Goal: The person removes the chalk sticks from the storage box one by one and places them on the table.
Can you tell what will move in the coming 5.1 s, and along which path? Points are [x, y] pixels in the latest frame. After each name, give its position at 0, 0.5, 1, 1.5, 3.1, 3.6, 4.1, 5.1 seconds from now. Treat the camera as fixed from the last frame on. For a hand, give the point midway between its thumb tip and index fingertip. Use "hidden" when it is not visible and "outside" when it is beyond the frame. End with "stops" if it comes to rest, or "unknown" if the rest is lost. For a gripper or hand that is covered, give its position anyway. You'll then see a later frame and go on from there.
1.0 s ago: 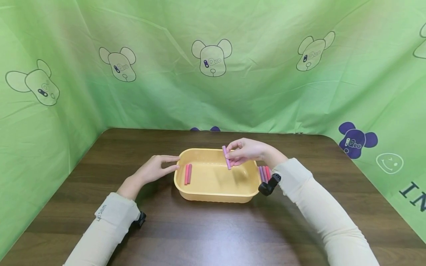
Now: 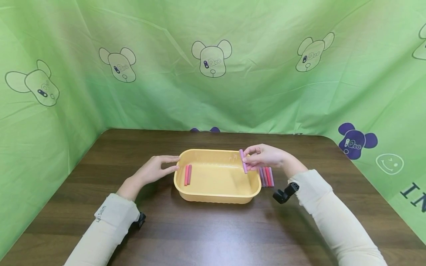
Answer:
light purple chalk stick: [244, 161] [252, 163] [264, 165] [274, 168] [274, 176] stops
right hand: [254, 160] [262, 162] [275, 164] [285, 167] [287, 175] [282, 165] [259, 156] [219, 161]

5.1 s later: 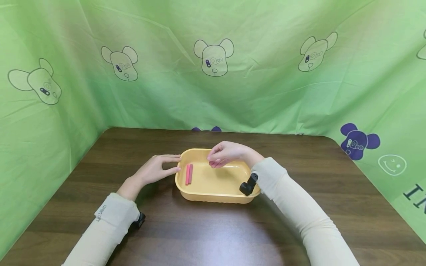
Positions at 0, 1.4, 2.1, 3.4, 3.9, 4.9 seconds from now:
dusty pink chalk stick: [191, 174] [191, 174] [190, 175] [194, 172] [199, 166] [211, 160]
right hand: [220, 160] [204, 173] [201, 174] [206, 170] [210, 164] [222, 159]

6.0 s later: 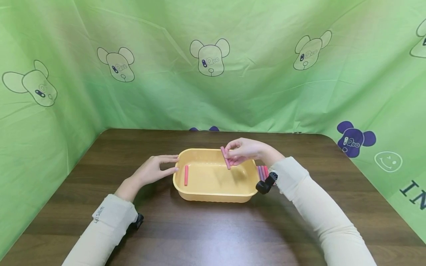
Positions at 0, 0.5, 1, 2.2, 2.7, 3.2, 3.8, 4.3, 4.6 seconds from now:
dusty pink chalk stick: [226, 157] [232, 159] [237, 159] [250, 161] [257, 163] [267, 166] [277, 171] [279, 174] [278, 174]
right hand: [237, 157] [243, 158] [248, 157] [260, 160] [268, 162] [278, 165] [289, 169] [292, 172] [290, 173]

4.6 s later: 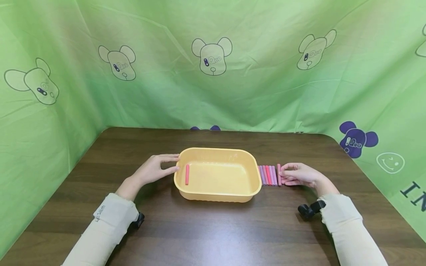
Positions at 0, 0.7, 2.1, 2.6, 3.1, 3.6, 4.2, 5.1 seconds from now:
right hand: [291, 174] [291, 172] [243, 155] [228, 155] [215, 160] [205, 167] [200, 172] [197, 174]

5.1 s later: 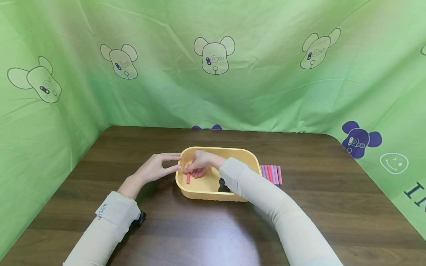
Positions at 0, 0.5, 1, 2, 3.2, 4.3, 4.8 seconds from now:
bright coral pink chalk stick: [188, 174] [190, 174] [193, 169] [201, 160] [221, 158] [238, 158] [245, 159]
right hand: [199, 173] [200, 173] [203, 168] [212, 158] [231, 156] [248, 156] [255, 157]

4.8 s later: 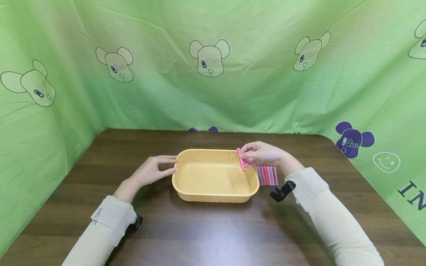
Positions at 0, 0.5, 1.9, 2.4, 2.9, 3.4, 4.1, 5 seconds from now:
bright coral pink chalk stick: [241, 160] [248, 161] [264, 167] [270, 168] [278, 170] [281, 173] [280, 175] [278, 175]
right hand: [251, 157] [257, 159] [274, 164] [280, 166] [289, 168] [292, 170] [290, 173] unknown

